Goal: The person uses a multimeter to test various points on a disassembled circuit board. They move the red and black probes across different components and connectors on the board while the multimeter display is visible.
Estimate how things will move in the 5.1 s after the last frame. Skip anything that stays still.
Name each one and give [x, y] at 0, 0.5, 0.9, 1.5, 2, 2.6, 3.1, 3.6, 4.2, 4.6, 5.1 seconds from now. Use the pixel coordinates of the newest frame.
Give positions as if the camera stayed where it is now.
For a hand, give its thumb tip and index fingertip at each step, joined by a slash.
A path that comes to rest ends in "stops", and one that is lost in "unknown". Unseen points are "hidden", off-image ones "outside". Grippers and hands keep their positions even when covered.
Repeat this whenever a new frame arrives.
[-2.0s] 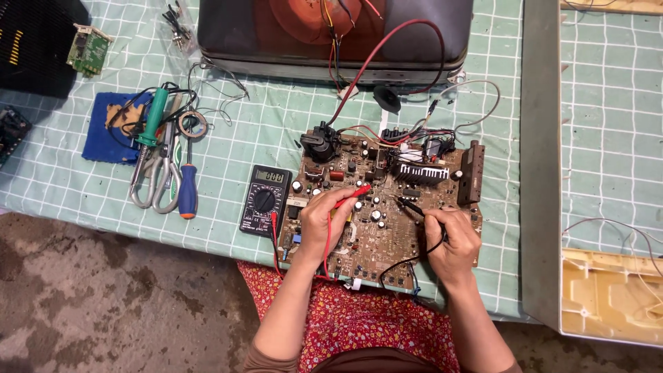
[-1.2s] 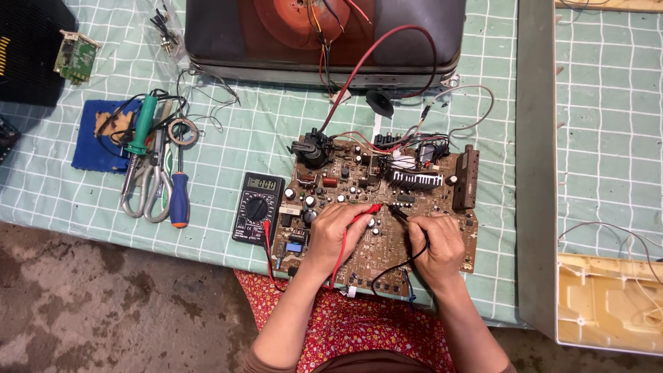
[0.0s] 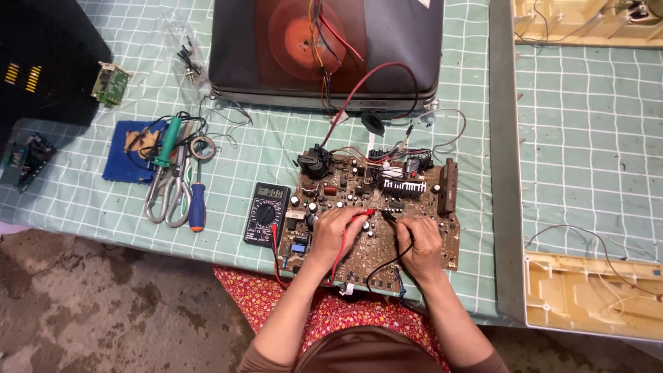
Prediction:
black multimeter probe: [392, 220] [391, 218] [391, 218] [417, 203] [405, 155] [399, 143] [390, 130] [397, 129] [405, 116] [420, 122] [466, 174]
small green circuit board with socket and wires: [412, 166] [412, 166] [412, 166] [412, 166] [412, 166] [404, 161] [397, 152] [398, 147] [401, 141] [405, 144] [416, 155]
right hand: [400, 225]/[398, 223] [403, 224]/[400, 222] [404, 223]/[402, 224] [434, 218]/[429, 210] [385, 183]/[393, 165] [387, 174]/[396, 164] [391, 161]/[392, 158] [386, 155]/[395, 150] [398, 144]/[404, 139] [408, 161]/[410, 142] [470, 186]/[472, 174]

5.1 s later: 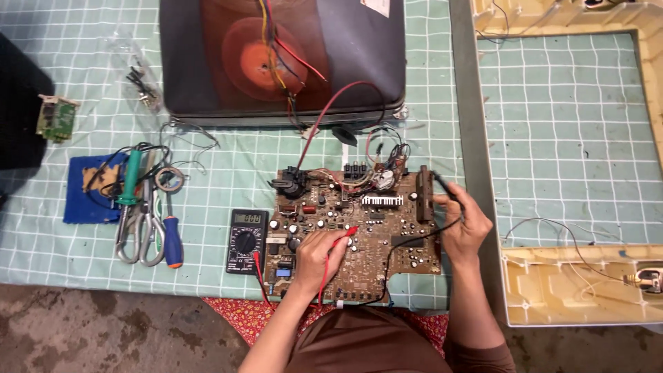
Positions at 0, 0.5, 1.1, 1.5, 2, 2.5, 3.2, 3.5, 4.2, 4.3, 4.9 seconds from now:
red multimeter probe: [347, 233] [347, 230] [372, 219] [419, 188] [424, 203] [427, 215] stops
black multimeter probe: [443, 186] [419, 192] [415, 190] [420, 194] [421, 194] [422, 194] [420, 200] [417, 198] stops
small green circuit board with socket and wires: [394, 166] [394, 166] [394, 166] [394, 166] [394, 166] [400, 159] [389, 138] [380, 134] [342, 142] [342, 139] [338, 135]
left hand: [346, 239]/[348, 236] [346, 235]/[347, 233] [370, 229]/[373, 225] [416, 202]/[420, 191] [429, 202]/[439, 183] [382, 180]/[403, 163] [395, 156]/[384, 154] [376, 156]/[363, 144] [345, 152]/[328, 155] [342, 153]/[328, 154] [349, 159]/[357, 154]
right hand: [449, 199]/[449, 186] [424, 201]/[423, 191] [424, 195]/[423, 189] [418, 197]/[420, 187] [422, 201]/[427, 191] stops

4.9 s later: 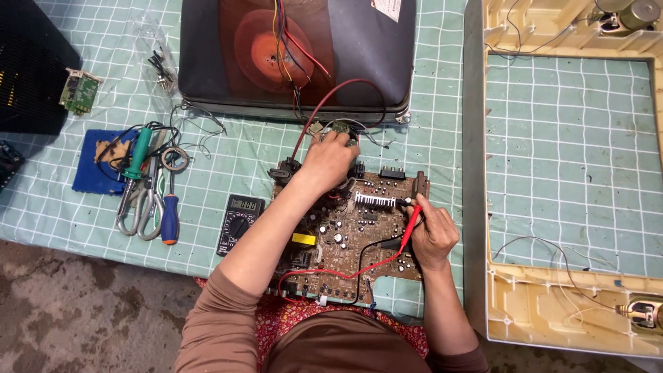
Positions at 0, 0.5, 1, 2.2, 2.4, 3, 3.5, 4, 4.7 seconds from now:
red multimeter probe: [412, 221] [412, 221] [411, 223] [369, 190] stops
black multimeter probe: [404, 203] [405, 203] [404, 205] [408, 202] [412, 197] [406, 192] [400, 189] [398, 189] [392, 190]
left hand: [346, 159]/[355, 155] [342, 163]/[351, 153] [349, 151]/[360, 141] [370, 201]/[373, 195] [373, 198]/[376, 189] [372, 191]/[373, 186] [366, 190]/[367, 185] stops
right hand: [409, 204]/[417, 195] [409, 206]/[416, 196] [407, 207]/[415, 198] [412, 209]/[417, 202] [414, 207]/[419, 202] [409, 203]/[411, 197] [401, 200]/[403, 194] [405, 201]/[406, 194] [398, 202]/[400, 198]

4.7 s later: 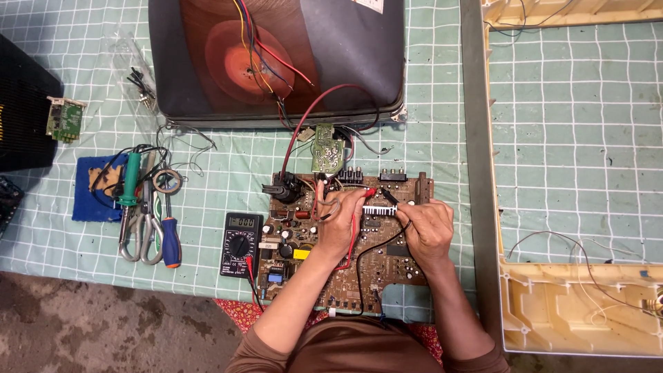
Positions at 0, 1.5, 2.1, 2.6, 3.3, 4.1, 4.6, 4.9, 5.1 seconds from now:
red multimeter probe: [367, 196] [371, 197] [377, 197] stops
black multimeter probe: [391, 198] [406, 200] stops
left hand: [363, 198]/[365, 192] [365, 202]/[367, 197] [371, 207]/[375, 200] [373, 209]/[372, 191] [372, 207]/[374, 199] [375, 209]/[372, 209] stops
right hand: [398, 211]/[399, 206] [417, 208]/[415, 203] stops

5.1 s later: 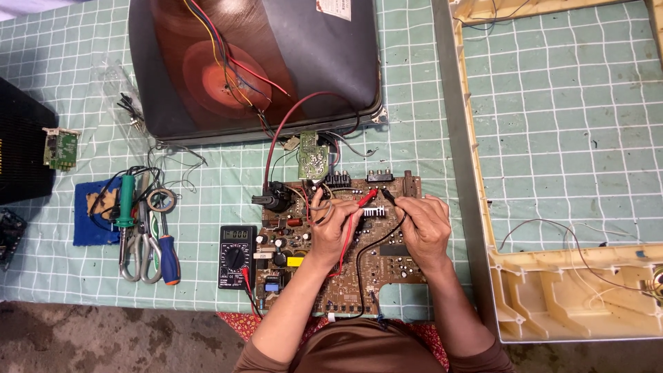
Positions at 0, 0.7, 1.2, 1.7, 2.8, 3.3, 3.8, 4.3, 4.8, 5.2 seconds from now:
red multimeter probe: [367, 198] [364, 199] [369, 201] [376, 198] [375, 201] [345, 199] stops
black multimeter probe: [390, 197] [399, 196] [398, 197] [397, 196] [393, 198] [388, 196] [372, 197] stops
left hand: [361, 211]/[358, 211] [360, 210]/[357, 211] [361, 214]/[359, 215] [377, 207]/[374, 207] [372, 209]/[370, 211] [346, 209]/[343, 209] stops
right hand: [397, 206]/[395, 201] [405, 205]/[405, 201] [404, 203]/[403, 200] [403, 204]/[402, 201] [395, 207]/[393, 206] [396, 210]/[397, 205] [384, 209]/[383, 201] stops

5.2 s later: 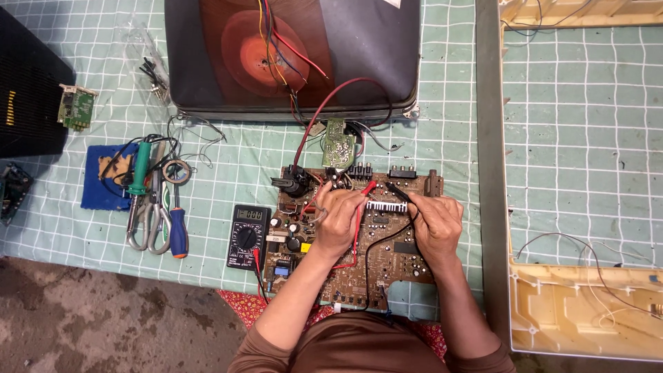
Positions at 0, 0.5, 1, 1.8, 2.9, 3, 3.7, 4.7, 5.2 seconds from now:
red multimeter probe: [367, 191] [367, 190] [366, 190] [364, 192] [366, 205] [365, 213] [289, 312] [263, 299] [272, 266]
black multimeter probe: [399, 193] [399, 192] [397, 192] [396, 196] [401, 204] [404, 209] [340, 307] [329, 287] [333, 251]
left hand: [366, 200]/[363, 200] [367, 201]/[363, 200] [366, 200]/[362, 200] [366, 201]/[363, 198] [369, 203]/[370, 200] [369, 209]/[369, 206] [283, 328]/[277, 328] [252, 317]/[248, 316] [266, 280]/[262, 277]
right hand: [410, 203]/[409, 195] [411, 203]/[409, 194] [409, 202]/[408, 195] [408, 205]/[406, 198] [416, 216]/[418, 210] [419, 222]/[420, 217] [357, 327]/[357, 320] [345, 307]/[345, 299] [347, 268]/[347, 264]

